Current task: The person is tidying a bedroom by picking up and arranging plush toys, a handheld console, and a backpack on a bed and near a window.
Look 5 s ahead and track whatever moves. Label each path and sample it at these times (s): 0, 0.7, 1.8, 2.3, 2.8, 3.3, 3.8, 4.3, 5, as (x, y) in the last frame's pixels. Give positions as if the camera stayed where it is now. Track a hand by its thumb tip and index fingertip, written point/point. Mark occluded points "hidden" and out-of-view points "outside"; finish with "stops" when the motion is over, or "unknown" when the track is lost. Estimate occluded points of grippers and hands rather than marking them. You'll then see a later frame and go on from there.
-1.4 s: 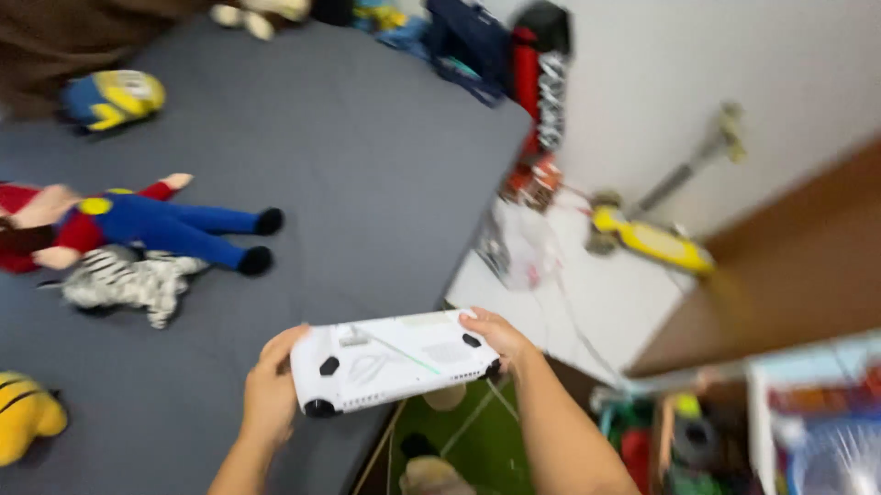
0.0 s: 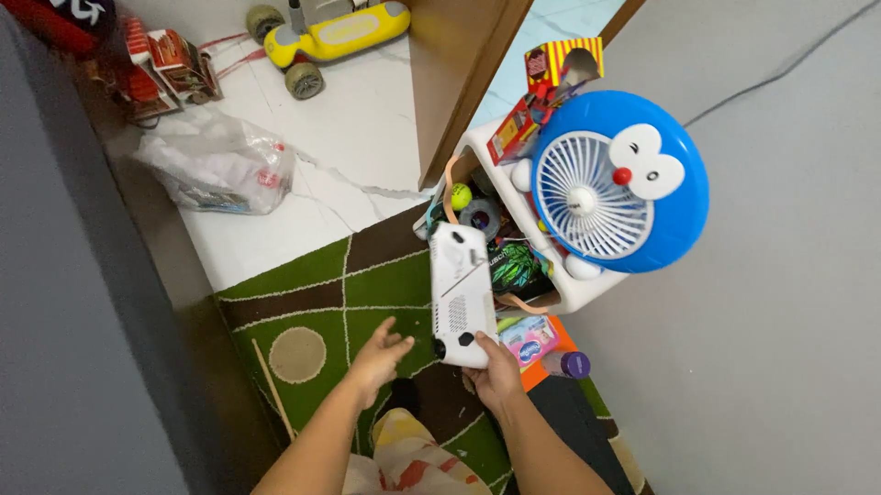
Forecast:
white handheld game console: (461, 294) (495, 237) (496, 217) (492, 205) (492, 205) hidden hidden hidden hidden
left hand: (410, 338)/(392, 319) (410, 296)/(404, 283) (493, 245)/(480, 229) (456, 270)/(442, 255) (352, 267)/(332, 257) (127, 314)/(133, 303) outside outside outside
right hand: (478, 333)/(479, 331) (514, 264)/(516, 267) (518, 240)/(542, 252) (477, 279)/(486, 243) (466, 285)/(475, 262) (233, 248)/(225, 243) outside outside outside

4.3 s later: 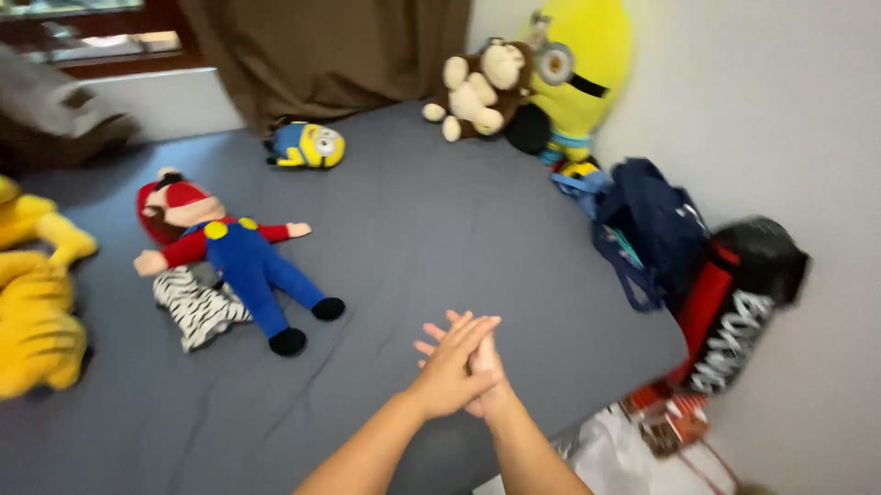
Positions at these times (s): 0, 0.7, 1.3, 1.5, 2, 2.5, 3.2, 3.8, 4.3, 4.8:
Mario plush doll: (240, 250) (240, 250) (234, 251) (235, 249) (205, 338) (253, 330) outside outside outside outside
left hand: (489, 373)/(496, 321) (320, 397)/(286, 385) (174, 486)/(146, 484) outside (176, 364)/(188, 370) (238, 358)/(223, 349) outside outside outside outside
right hand: (480, 324)/(444, 319) (367, 302)/(351, 319) (274, 345)/(305, 327) (255, 346)/(287, 322) (294, 419)/(286, 408) (390, 434)/(355, 395) outside/(105, 481) (167, 473)/(178, 430) (138, 467)/(168, 433) (21, 371)/(61, 324)

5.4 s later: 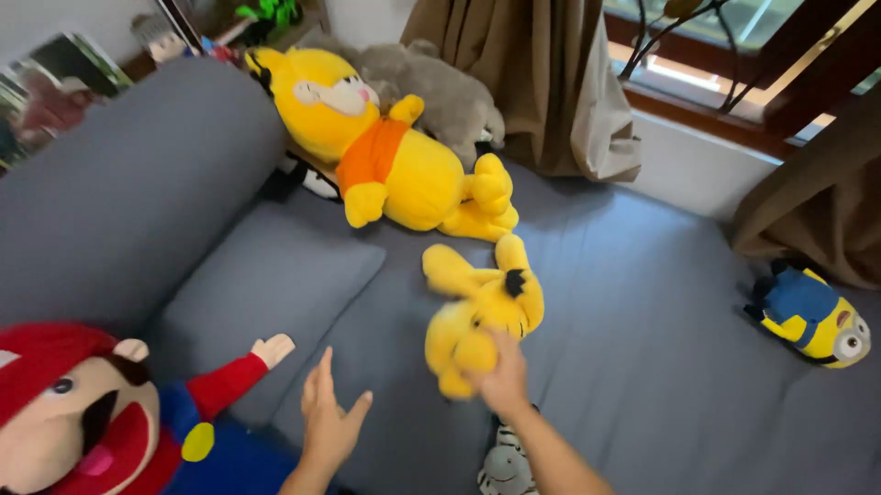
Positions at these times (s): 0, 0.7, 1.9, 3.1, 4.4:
small striped yellow Garfield plush: (482, 319) (410, 327) stops
large Garfield plush in orange shirt: (402, 172) (402, 172) (380, 183) (383, 127) (451, 65)
left hand: (365, 398)/(326, 352) (312, 324)/(254, 267) (315, 321)/(255, 278) (316, 321)/(258, 282) (325, 328)/(265, 293)
right hand: (464, 377)/(480, 331) (469, 238)/(478, 219) (382, 203)/(409, 163) (400, 158)/(404, 136) (493, 71)/(512, 59)

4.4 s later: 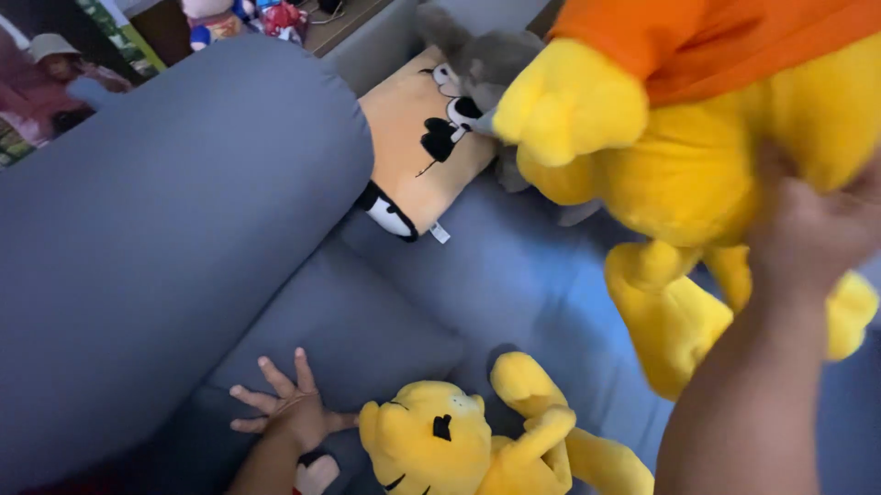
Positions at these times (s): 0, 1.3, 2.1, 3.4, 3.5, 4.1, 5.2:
Mario plush doll: (314, 477) (314, 477) (314, 477) (314, 477) (314, 477) (314, 477) outside
small striped yellow Garfield plush: (489, 451) (489, 451) (476, 487) (540, 198) (555, 182) (576, 216) (576, 216)
large Garfield plush in orange shirt: (716, 131) (466, 188) (457, 208) stops
zebra plush: outside outside outside outside outside outside (419, 339)
left hand: (369, 422)/(296, 354) (367, 417)/(292, 350) (362, 428)/(293, 351) (365, 424)/(289, 352) (359, 426)/(281, 353) (375, 461)/(323, 372) outside
right hand: (757, 139)/(811, 127) (482, 221)/(521, 190) outside/(488, 460) (507, 212)/(517, 197) (531, 202)/(539, 178) outside (452, 375)/(491, 285)

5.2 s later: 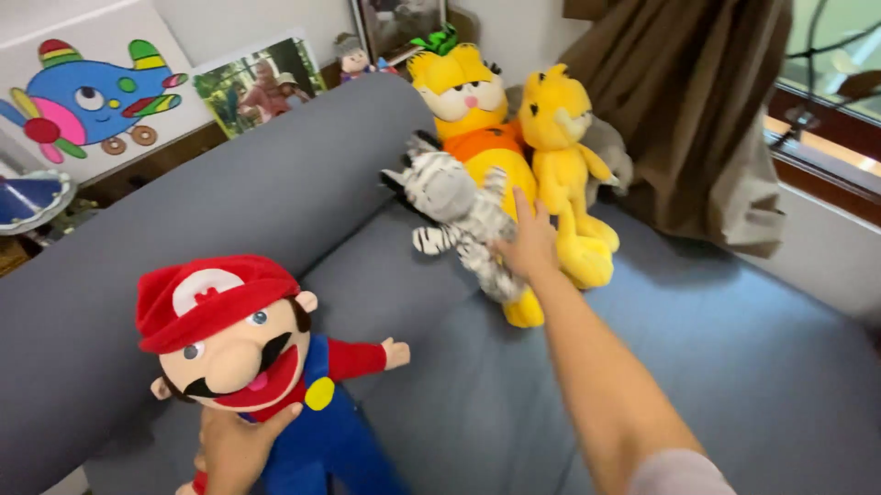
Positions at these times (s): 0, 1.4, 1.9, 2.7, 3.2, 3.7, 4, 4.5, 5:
Mario plush doll: (300, 419) (526, 254) stops
zebra plush: (468, 220) (442, 217) (442, 217) (442, 217) hidden hidden hidden hidden hidden
left hand: (300, 401)/(244, 371) (546, 275)/(537, 231) (533, 336)/(523, 286) outside outside unknown
right hand: (486, 251)/(511, 194) (526, 302)/(529, 257) (540, 358)/(550, 319) outside outside unknown

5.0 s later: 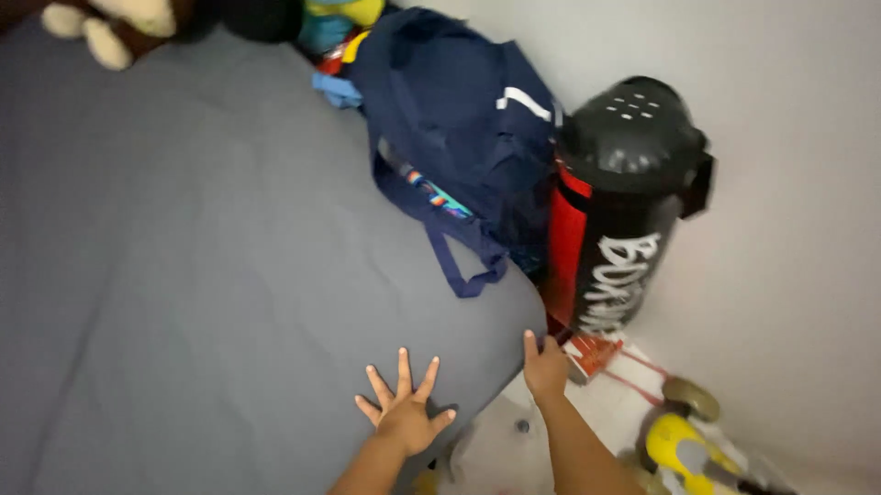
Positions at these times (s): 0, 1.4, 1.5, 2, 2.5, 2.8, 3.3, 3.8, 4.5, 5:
right hand: (529, 332)/(538, 345) (419, 379)/(391, 358) (457, 323)/(455, 276) (492, 309)/(493, 267) (384, 350)/(377, 323) (127, 479)/(83, 465) (324, 226)/(346, 187) (357, 222)/(369, 189) (188, 217)/(158, 193) (302, 85)/(318, 68)

